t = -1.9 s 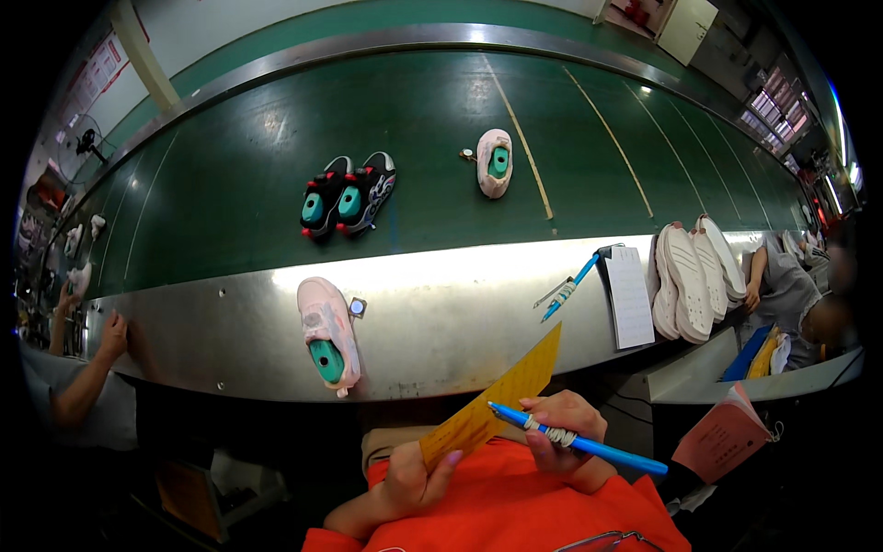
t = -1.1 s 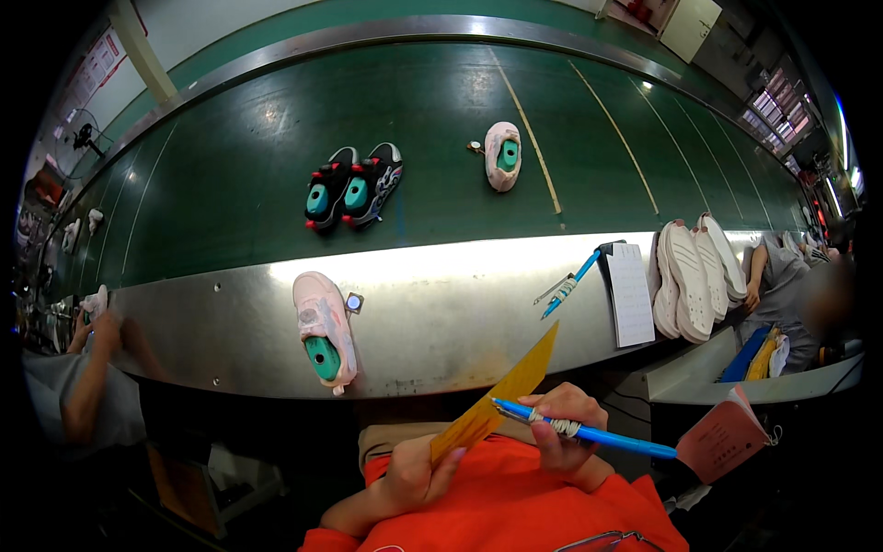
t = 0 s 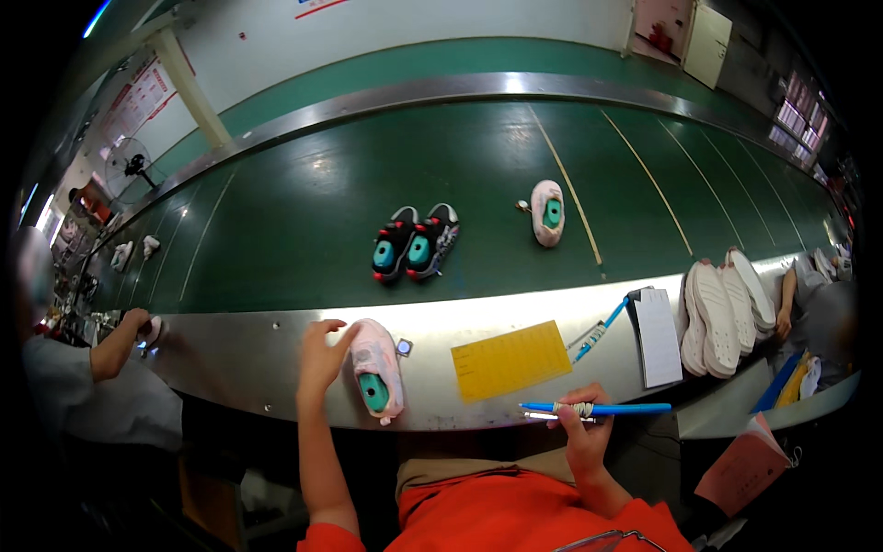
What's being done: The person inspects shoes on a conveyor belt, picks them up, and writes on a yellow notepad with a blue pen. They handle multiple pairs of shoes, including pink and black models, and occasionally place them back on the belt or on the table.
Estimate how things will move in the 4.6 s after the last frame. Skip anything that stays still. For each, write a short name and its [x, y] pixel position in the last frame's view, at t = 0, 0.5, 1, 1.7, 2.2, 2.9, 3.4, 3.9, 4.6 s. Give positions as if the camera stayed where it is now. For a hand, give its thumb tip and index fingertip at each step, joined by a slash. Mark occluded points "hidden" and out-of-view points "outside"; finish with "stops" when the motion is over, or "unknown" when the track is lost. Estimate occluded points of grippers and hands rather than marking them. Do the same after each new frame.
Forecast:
blue pen with rubber-banded light: [596, 410] [581, 424] [541, 484] [527, 487] [530, 492] [579, 439] [635, 412] [629, 422] [599, 424]
pink shoe with green insert: [377, 370] [379, 393] [452, 439] [451, 442] [460, 448] [369, 371] [376, 383] stops
pink shoe with green insert: [548, 213] [548, 213] [548, 213] [548, 213] [548, 213] [548, 213] [548, 213] [546, 210] [444, 371]
left hand: [358, 331]/[342, 327] [395, 365]/[368, 351] [474, 439]/[460, 411] [471, 441]/[455, 411] [461, 452]/[456, 418] [366, 331]/[361, 318] [557, 227]/[527, 191] [548, 204]/[542, 207] [455, 402]/[419, 379]
right hand: [559, 409]/[567, 404] [536, 424]/[548, 419] [491, 477]/[505, 466] [479, 474]/[491, 465] [486, 481]/[494, 468] [534, 428]/[543, 425] [603, 403]/[611, 404] [603, 412]/[608, 415] [564, 416]/[570, 416]

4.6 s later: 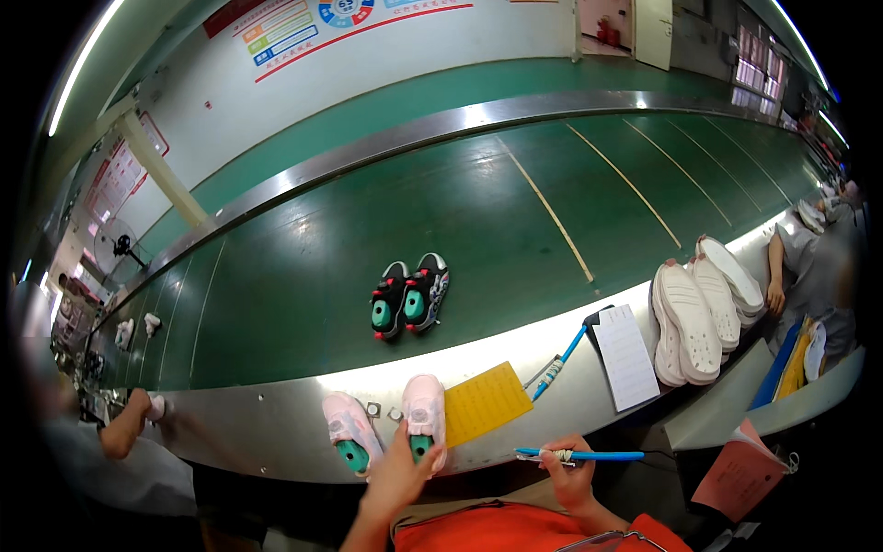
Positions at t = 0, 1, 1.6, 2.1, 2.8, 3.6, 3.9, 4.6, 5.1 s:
blue pen with rubber-banded light: [579, 455] [567, 493] [537, 533] [556, 537] [610, 385] [585, 387] [576, 387] stops
blue pen with light and tweezers: [557, 364] [557, 364] [557, 364] [557, 364] [557, 364] [553, 342] [557, 364] [445, 454] [392, 496]
pink shoe with green insert: [425, 421] [446, 475] [458, 489] [465, 493] [328, 508] [325, 425] [318, 434] [320, 467] [307, 475]
left hand: [438, 450]/[402, 431] [461, 476]/[431, 463] [475, 501]/[441, 484] [490, 505]/[466, 482] [264, 492]/[265, 464] [296, 396]/[296, 401] [313, 435]/[301, 420] [346, 485]/[328, 473] [342, 493]/[316, 467]
right hand: [543, 453]/[549, 452] [528, 494]/[537, 481] [493, 526]/[507, 515] [507, 528]/[515, 517] [607, 380]/[608, 365] [548, 356]/[575, 331] [545, 373]/[551, 354] [432, 444]/[433, 450] [366, 504]/[362, 490]

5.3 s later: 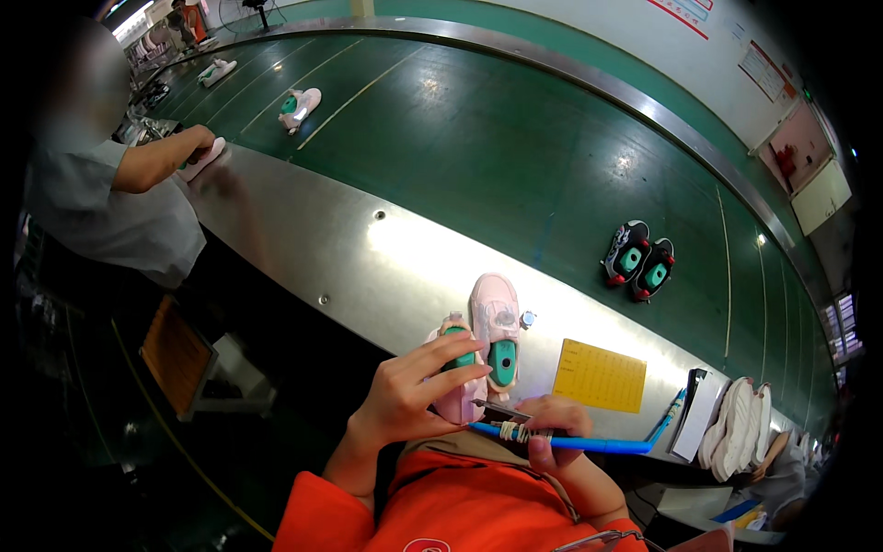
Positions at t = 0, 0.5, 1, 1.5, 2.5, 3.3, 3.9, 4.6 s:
blue pen with light and tweezers: [555, 440] [533, 456] [591, 423] [608, 426] [640, 441] [608, 461] [602, 402] [550, 344]
pink shoe with green insert: [495, 331] [495, 331] [495, 331] [491, 327] [520, 366] [507, 365] [481, 330] [479, 304]
pink shoe with green insert: [459, 371] [449, 367] [446, 344] [439, 308] [439, 308] [439, 308] [439, 308] [451, 287]
left hand: [472, 408]/[481, 368] [470, 412]/[483, 367] [455, 402]/[470, 377] [506, 407]/[524, 366] [528, 408]/[553, 365] [511, 409]/[543, 366] [489, 429]/[495, 394] [464, 368]/[441, 308]
right hand: [522, 437]/[529, 421] [500, 446]/[513, 436] [572, 427]/[578, 412] [573, 418]/[575, 414] [580, 432]/[586, 425] [539, 442]/[554, 436] [591, 394]/[573, 394] [535, 332]/[514, 330]

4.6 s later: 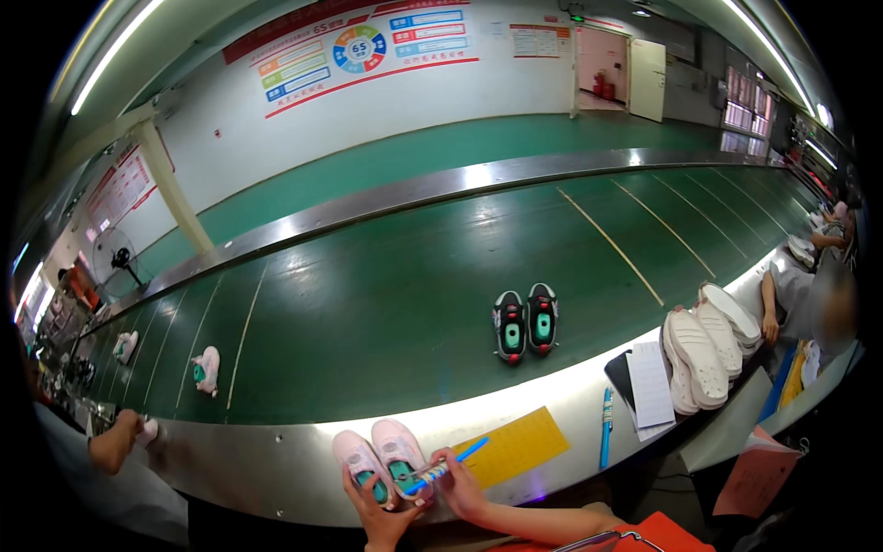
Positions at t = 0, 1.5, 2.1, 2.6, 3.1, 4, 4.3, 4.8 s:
blue pen with light and tweezers: [446, 466] [707, 481] [655, 495] [623, 495] [559, 508] [577, 495] [573, 498] [568, 497]
pink shoe with green insert: [402, 460] [430, 327] stops
pink shoe with green insert: [363, 469] [398, 338] stops
black sneaker with red accents: [542, 319] [542, 319] [519, 324] [441, 403] [361, 450] [430, 510] [419, 496] [375, 446]
black sneaker with red accents: [510, 327] [510, 327] [494, 315] [415, 388] [316, 461] [316, 472] stops
left hand: [425, 503]/[377, 478] [564, 337]/[528, 319] [523, 349]/[497, 335] [436, 433]/[411, 410] [382, 476]/[334, 462] [443, 517]/[393, 533] [439, 510]/[387, 517] [391, 466]/[349, 446]
right hand: [450, 453]/[435, 462] [703, 494]/[699, 500] [641, 492]/[636, 476] [609, 494]/[595, 483] [544, 510]/[530, 500] [570, 487]/[558, 486] [567, 490]/[554, 490] [558, 491]/[546, 494]

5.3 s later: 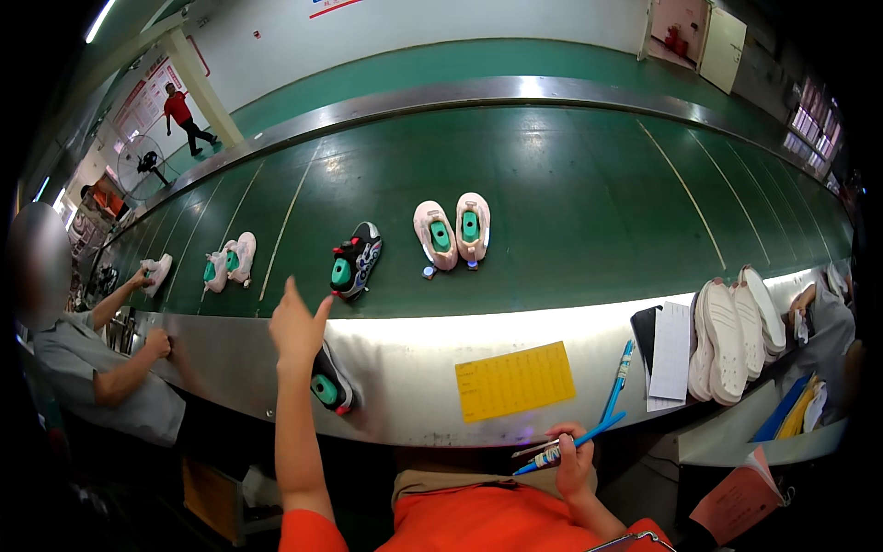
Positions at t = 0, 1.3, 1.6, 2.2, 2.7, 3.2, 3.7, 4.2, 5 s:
blue pen with light and tweezers: [568, 444] [562, 446] [554, 450] [539, 441] [540, 450] [521, 444] [535, 432] [534, 413] [520, 445]
black sneaker with red accents: [331, 381] [340, 412] [325, 406] [307, 379] [335, 254] stops
pink shoe with green insert: [241, 257] [241, 257] [241, 257] [241, 257] [241, 257] [241, 257] [241, 257] [245, 257] [291, 382]
left hand: [328, 303]/[287, 280] [353, 438]/[341, 442] [336, 413]/[313, 380] [322, 408]/[284, 377] [344, 267]/[324, 237] [381, 385]/[364, 352] [361, 366]/[355, 341] [253, 262]/[231, 257] [292, 431]/[305, 369]
right hand: [563, 435]/[551, 434] [561, 434]/[546, 439] [549, 437]/[535, 438] [533, 430]/[521, 434] [532, 438]/[523, 431] [507, 440]/[505, 440] [514, 434]/[522, 426] [523, 416]/[536, 412] [500, 443]/[518, 432]

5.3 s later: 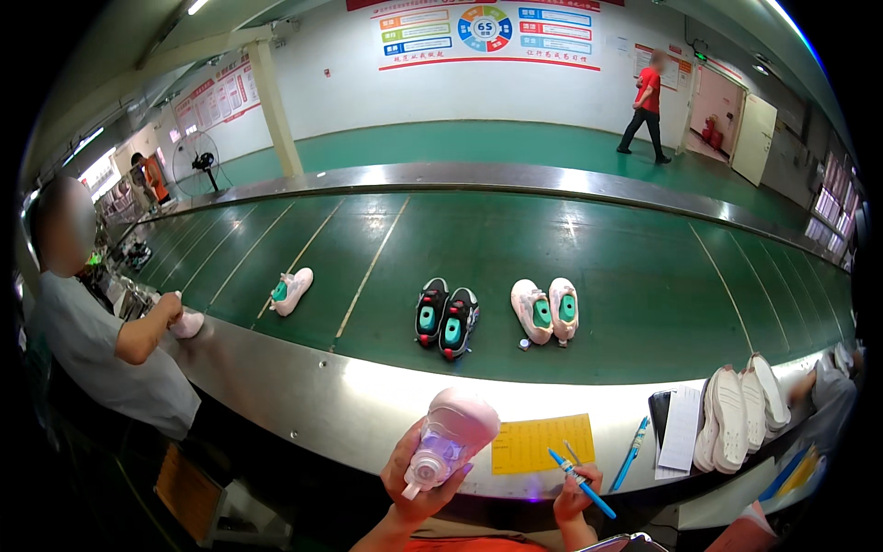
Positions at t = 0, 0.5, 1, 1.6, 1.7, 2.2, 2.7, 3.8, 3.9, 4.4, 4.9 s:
blue pen with light and tweezers: [582, 484] [577, 482] [576, 475] [553, 473] [548, 475] [546, 491] [548, 485] [552, 487] [563, 486] [531, 509] [528, 501]
pink shoe with green insert: [450, 439] [420, 427] [388, 423] stops
pink shoe with green insert: [291, 291] [291, 291] [291, 291] [302, 294] [301, 297] [311, 383] [350, 419] [349, 405] stops
left hand: [469, 468]/[419, 433] [431, 447]/[402, 416] [317, 329]/[297, 319] [313, 301]/[289, 297] [305, 296]/[292, 301] [321, 423]/[286, 384] [360, 440]/[317, 418] [349, 449]/[324, 425] [382, 478]/[362, 453] [489, 521]/[489, 501] [471, 506]/[470, 473]
right hand: [568, 477]/[577, 472] [564, 475]/[573, 470] [567, 467]/[573, 466] [553, 475]/[566, 472] [548, 478]/[560, 473] [530, 486]/[543, 480] [533, 477]/[542, 471] [538, 483]/[550, 470] [548, 485]/[555, 476] [506, 512]/[514, 501] [493, 499]/[493, 496]

